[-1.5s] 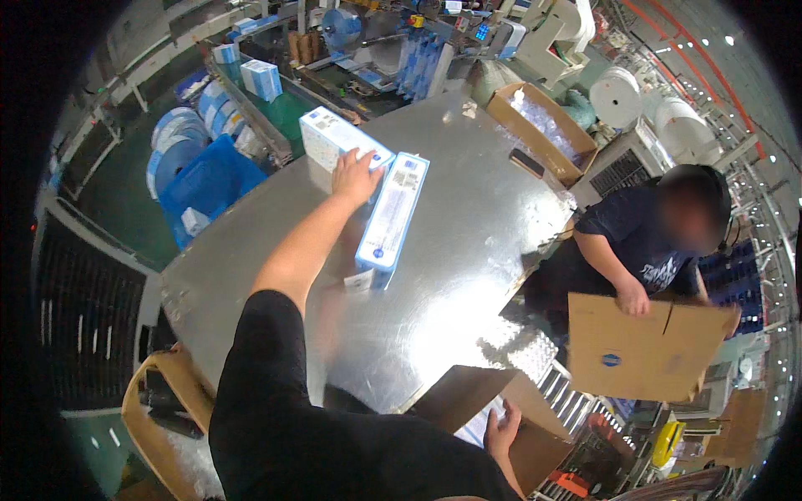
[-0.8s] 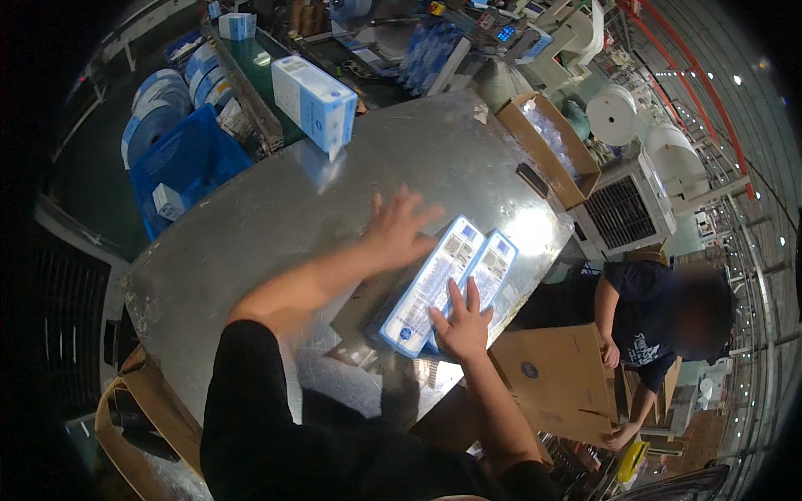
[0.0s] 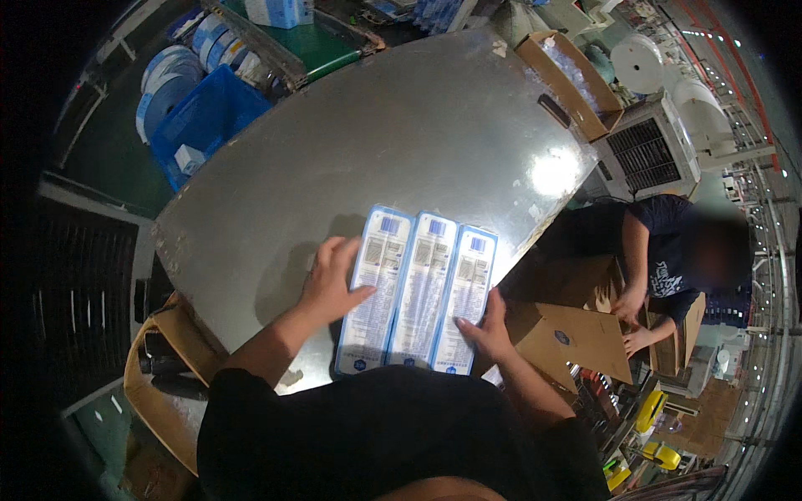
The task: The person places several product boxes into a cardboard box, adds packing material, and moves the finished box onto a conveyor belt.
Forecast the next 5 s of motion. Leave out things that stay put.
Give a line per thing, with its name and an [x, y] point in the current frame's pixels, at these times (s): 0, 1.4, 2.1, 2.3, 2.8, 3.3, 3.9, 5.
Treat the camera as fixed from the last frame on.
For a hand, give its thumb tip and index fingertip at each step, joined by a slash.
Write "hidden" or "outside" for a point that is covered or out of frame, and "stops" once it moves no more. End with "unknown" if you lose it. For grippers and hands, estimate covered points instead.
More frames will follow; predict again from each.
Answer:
blue and white tissue pack: [464, 298] [518, 350] [520, 349] [520, 349] [520, 349] [520, 349] [520, 349] hidden
blue and white tissue pack: [421, 291] [493, 362] [500, 360] [500, 360] [500, 360] [500, 360] [500, 360] hidden
blue and white tissue pack: [373, 289] [482, 383] [482, 383] [482, 383] [482, 383] [482, 383] [482, 383] hidden
brown cardboard box: [514, 382] [514, 382] [507, 342] [513, 356] [509, 369] [509, 369] [504, 369] [580, 391]
small clear plastic hook: hidden hidden [200, 408] [216, 418] [474, 394] [508, 369] hidden hidden
left hand: [373, 289]/[367, 259] [218, 386]/[209, 383] [221, 405]/[218, 403] [222, 410]/[223, 401] [469, 402]/[465, 395] [459, 374]/[457, 356] [466, 377]/[486, 347] [550, 402]/[568, 371]
right hand: [457, 323]/[462, 298] [516, 394]/[531, 372] [548, 384]/[554, 379] [561, 391]/[566, 386] [488, 388]/[487, 383] [493, 382]/[511, 366] [536, 380]/[549, 366] [576, 399]/[588, 393]

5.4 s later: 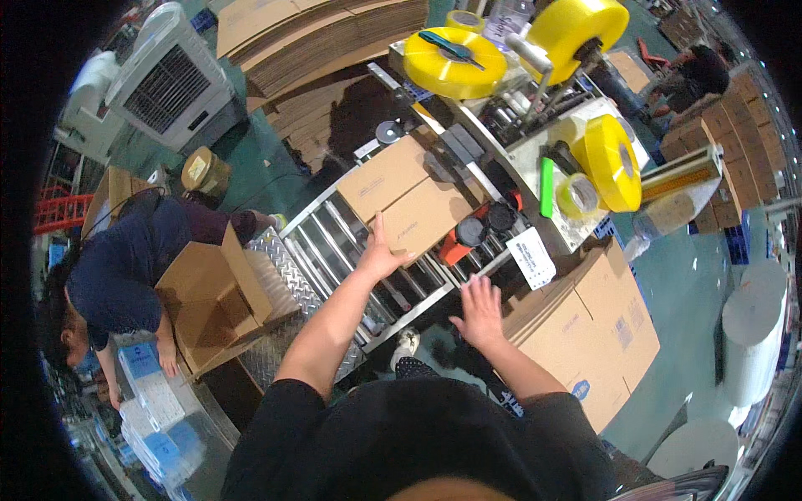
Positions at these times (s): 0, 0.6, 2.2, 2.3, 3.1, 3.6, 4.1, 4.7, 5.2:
brown cardboard box: [409, 198] [436, 185] hidden hidden hidden hidden hidden hidden hidden
brown cardboard box: [591, 338] [591, 359] [247, 438] [243, 444] [294, 397] [262, 379] [236, 396] [244, 388] [240, 383]
left hand: [411, 258]/[373, 215] [342, 371]/[334, 359] [190, 420]/[191, 421] [189, 426]/[190, 426] [294, 418]/[270, 403] [209, 408]/[213, 394] [211, 416]/[219, 400] [232, 403]/[234, 403] [230, 407]/[230, 402]
right hand: [455, 320]/[467, 285] [516, 380]/[520, 362] [306, 425]/[302, 424] [291, 425]/[294, 421] [340, 355]/[328, 342] [356, 339]/[354, 323] [273, 378]/[257, 353] [305, 419]/[293, 408] [298, 405]/[300, 398]

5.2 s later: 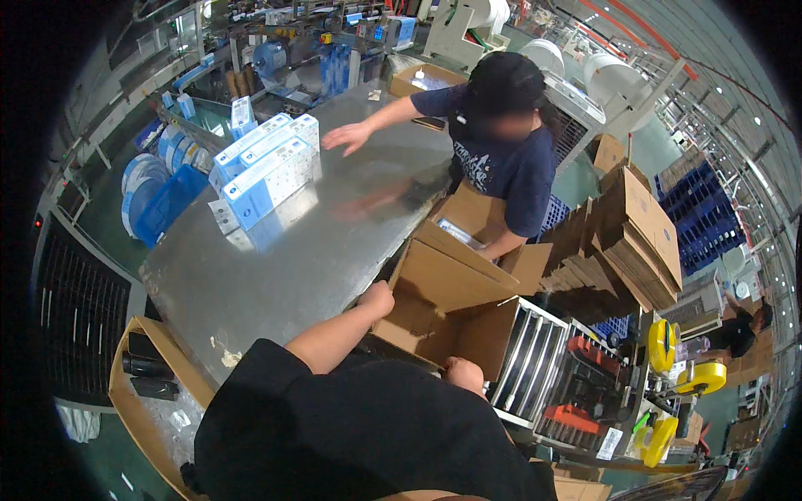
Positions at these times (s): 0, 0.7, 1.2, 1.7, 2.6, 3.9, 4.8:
brown cardboard box: [445, 311] [451, 312] [451, 309] [449, 314] [448, 345] stops
blue and white tissue pack: [242, 115] [242, 115] [242, 115] [242, 115] [242, 115] [287, 156] [380, 158]
blue and white tissue pack: [186, 105] [186, 105] [186, 105] [186, 105] [215, 110] [265, 161] [317, 168]
blue and white tissue pack: hidden [157, 112] [157, 112] [157, 112] [157, 112] [233, 147] [269, 204]
left hand: [386, 294]/[383, 291] [390, 292]/[390, 291] [389, 291]/[389, 293] [389, 293]/[389, 294] [292, 143]/[282, 146] [308, 234]/[306, 226] [309, 294]/[312, 261]
right hand: [448, 370]/[449, 369] [449, 367]/[454, 362] [450, 366]/[453, 362] [448, 367]/[455, 363] [442, 357]/[448, 351] [340, 228]/[347, 202] [410, 284]/[413, 252]

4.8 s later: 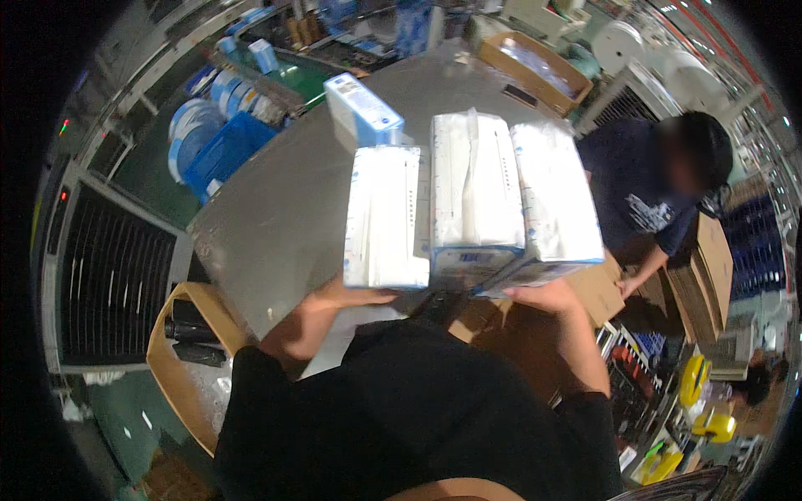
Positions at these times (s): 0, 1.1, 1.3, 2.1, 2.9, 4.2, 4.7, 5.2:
brown cardboard box: [514, 338] [514, 338] [504, 329] [505, 325] [517, 317] [513, 323] stops
blue and white tissue pack: [554, 207] [515, 328] [520, 326] [515, 307] [515, 307] hidden hidden hidden
blue and white tissue pack: [475, 200] [494, 313] [502, 312] [503, 320] [503, 320] hidden hidden hidden
blue and white tissue pack: [386, 219] [485, 329] [485, 329] [485, 322] [499, 337] hidden hidden hidden
blue and white tissue pack: [363, 113] [363, 113] [363, 113] [363, 113] [363, 113] [471, 175] [464, 165] [439, 261]
blue and white tissue pack: [263, 55] [263, 55] [263, 55] [263, 55] [263, 55] [391, 105] [397, 135] [380, 251]
blue and white tissue pack: hidden hidden hidden [344, 82] [344, 82] [344, 82] [374, 131] [346, 264]
left hand: [398, 293]/[405, 257] [409, 358]/[398, 337] [462, 328]/[449, 300] [446, 318]/[449, 301] [465, 319]/[461, 295] [408, 146]/[398, 117] [407, 181]/[395, 144] [351, 254]/[355, 250]
right hand: [510, 299]/[513, 260] [489, 329]/[496, 298] [500, 305]/[494, 300] [468, 318]/[464, 307] [463, 323]/[467, 309] [460, 204]/[477, 174] [445, 206]/[463, 175] [436, 269]/[430, 263]

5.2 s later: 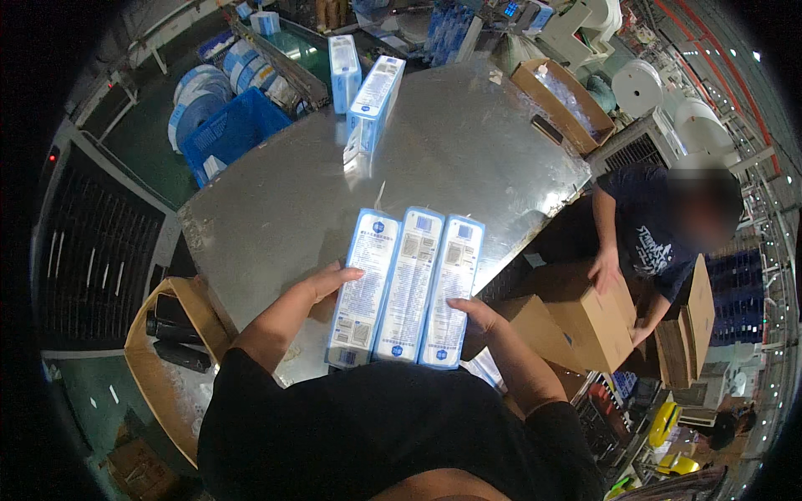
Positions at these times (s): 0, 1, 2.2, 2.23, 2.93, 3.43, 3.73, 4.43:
blue and white tissue pack: [452, 292] [520, 347] [525, 353] stops
blue and white tissue pack: [409, 286] [498, 365] [509, 370] stops
blue and white tissue pack: [363, 288] [495, 398] stops
small clear plastic hook: hidden [278, 339] [453, 362] [458, 365] [535, 422] [563, 443] [530, 440] [334, 455]
left hand: [364, 273]/[364, 265] [278, 346]/[276, 341] [441, 358]/[439, 343] [449, 360]/[446, 345] [536, 405]/[533, 411] [568, 438]/[566, 435] [535, 432]/[535, 430] [326, 456]/[324, 449]
right hand: [451, 302]/[440, 291] [501, 403]/[508, 366] [462, 375]/[460, 372] [467, 376]/[465, 375] [543, 425]/[543, 426] [569, 446]/[564, 451] [543, 436]/[541, 438] [418, 423]/[409, 417]

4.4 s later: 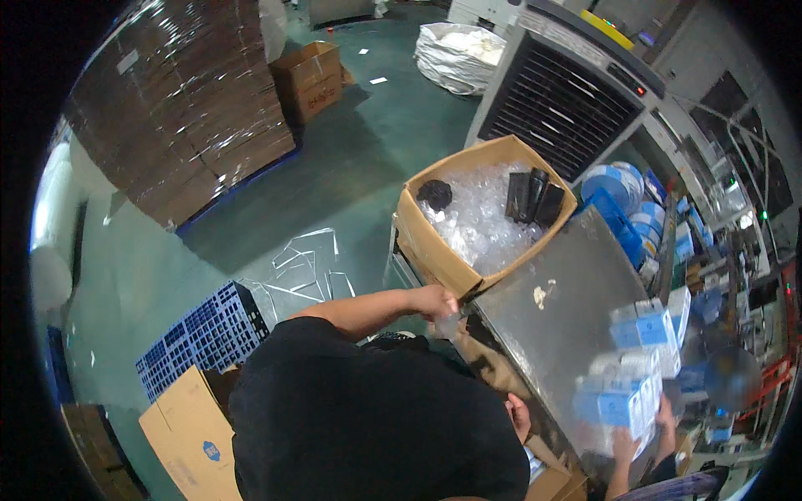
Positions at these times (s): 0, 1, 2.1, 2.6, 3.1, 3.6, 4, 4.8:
brown cardboard box: [549, 473] [549, 473] [549, 473] [521, 491] [497, 478] outside outside outside
small clear plastic hook: hidden [468, 229] [479, 493] hidden hidden hidden hidden hidden
brown cardboard box: outside outside outside outside outside outside outside [215, 491]
left hand: [451, 317]/[453, 315] [463, 224]/[465, 222] [526, 425]/[530, 424] [496, 439]/[533, 458] [502, 448]/[531, 449] [438, 482]/[479, 489] outside [411, 476]/[417, 476]
right hand: [506, 406]/[507, 397] [510, 359]/[508, 358] [481, 493]/[481, 494] outside outside outside outside [283, 462]/[283, 482]

